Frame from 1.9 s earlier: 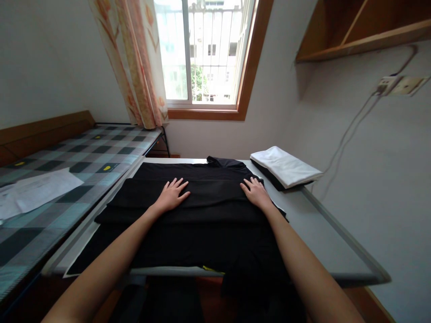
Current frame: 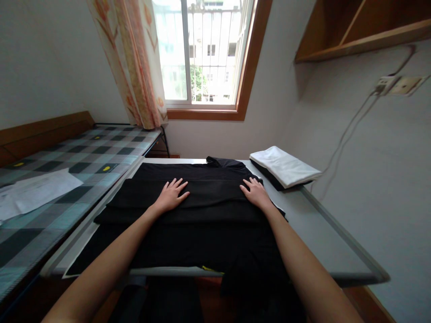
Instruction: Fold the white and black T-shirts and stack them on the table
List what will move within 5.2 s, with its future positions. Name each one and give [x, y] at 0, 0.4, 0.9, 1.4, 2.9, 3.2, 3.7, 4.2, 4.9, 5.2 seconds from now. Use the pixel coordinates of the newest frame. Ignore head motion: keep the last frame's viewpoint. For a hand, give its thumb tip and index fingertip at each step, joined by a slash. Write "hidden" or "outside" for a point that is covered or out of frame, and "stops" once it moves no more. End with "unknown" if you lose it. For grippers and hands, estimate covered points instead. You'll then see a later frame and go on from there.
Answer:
black T-shirt: [198, 202] [198, 201] [198, 201] [198, 201] [216, 201] stops
left hand: [189, 193]/[188, 183] [174, 185]/[171, 176] [137, 181]/[131, 182] unknown

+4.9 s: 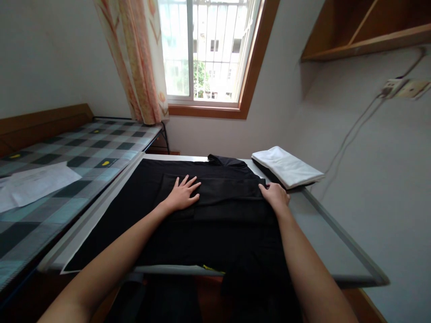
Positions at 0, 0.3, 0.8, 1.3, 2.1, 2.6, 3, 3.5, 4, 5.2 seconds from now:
black T-shirt: [218, 200] [217, 200] [217, 200] [217, 199] [219, 199] [218, 200] [218, 198] [209, 196] [215, 198] [207, 198]

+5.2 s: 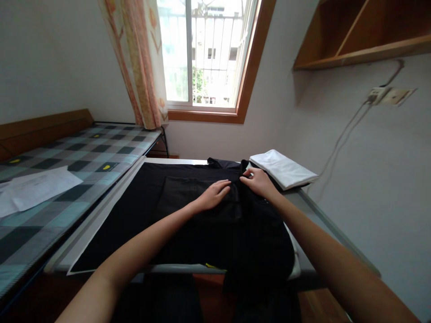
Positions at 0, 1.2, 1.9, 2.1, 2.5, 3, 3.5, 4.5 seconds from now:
black T-shirt: [207, 199] [203, 200] [202, 200] [202, 200] [199, 200] [199, 198] [203, 187] [206, 188]
left hand: [231, 188]/[232, 183] [209, 198]/[209, 187] [209, 208]/[208, 191] [205, 205]/[206, 189] [169, 179]/[162, 181] [172, 188]/[168, 179] [177, 177]/[176, 173] [198, 199]/[199, 185]
right hand: [241, 177]/[242, 177] [215, 199]/[213, 186] [205, 192]/[203, 183] [212, 185]/[211, 179] [227, 182]/[233, 190] [225, 187]/[228, 182] [224, 180]/[228, 176] [209, 193]/[211, 182]

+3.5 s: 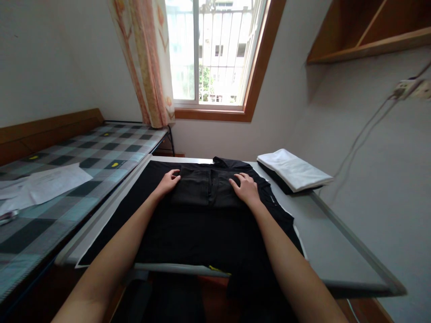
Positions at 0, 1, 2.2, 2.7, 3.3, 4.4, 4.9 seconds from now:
left hand: [181, 176]/[181, 171] [202, 199]/[204, 184] [206, 204]/[208, 187] [206, 203]/[208, 187] [206, 203]/[207, 187] [181, 180]/[176, 182] [181, 181]/[177, 180]
right hand: [230, 180]/[234, 176] [214, 193]/[217, 181] [215, 193]/[217, 182] [215, 192]/[217, 182] [215, 192]/[217, 182] [241, 183]/[244, 189] [237, 185]/[240, 186]

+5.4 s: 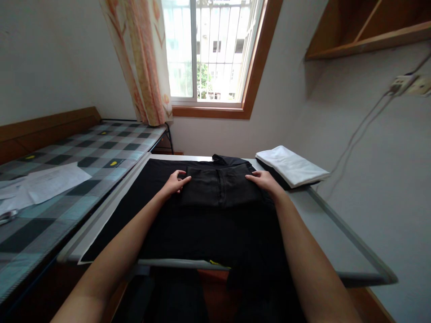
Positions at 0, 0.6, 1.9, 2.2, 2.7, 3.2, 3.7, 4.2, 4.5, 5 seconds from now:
black T-shirt: [218, 188] [201, 184] [200, 185] [200, 184] [201, 185] [200, 185] [196, 185] [188, 171] stops
left hand: [191, 178]/[186, 174] [189, 175]/[187, 176] [189, 179]/[184, 172] [190, 180]/[185, 173] [196, 183]/[194, 173] [195, 186]/[195, 175] [188, 180]/[189, 174] [182, 170]/[178, 164] [182, 173]/[177, 168] [168, 170]/[167, 168]
right hand: [245, 176]/[248, 173] [205, 173]/[206, 167] [198, 189]/[201, 177] [198, 189]/[200, 177] [200, 186]/[201, 177] [205, 181]/[204, 176] [212, 176]/[210, 175] [217, 172]/[215, 172] [205, 183]/[208, 174] [195, 191]/[195, 183]

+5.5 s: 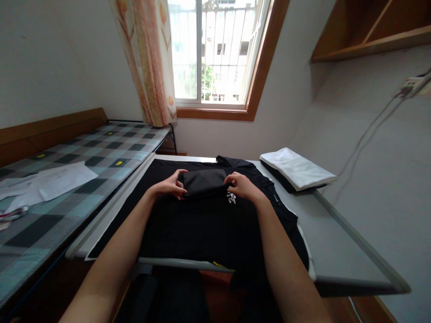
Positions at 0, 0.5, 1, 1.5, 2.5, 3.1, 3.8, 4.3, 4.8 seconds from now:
left hand: [187, 193]/[187, 174] [188, 177]/[183, 179] [189, 178]/[186, 174] [190, 182]/[186, 177] [180, 171]/[184, 173] [178, 169]/[184, 172] stops
right hand: [230, 189]/[224, 186] [226, 178]/[229, 181] [226, 177]/[226, 181] [228, 177]/[228, 183] [228, 180]/[228, 182] [228, 180]/[228, 183] unknown

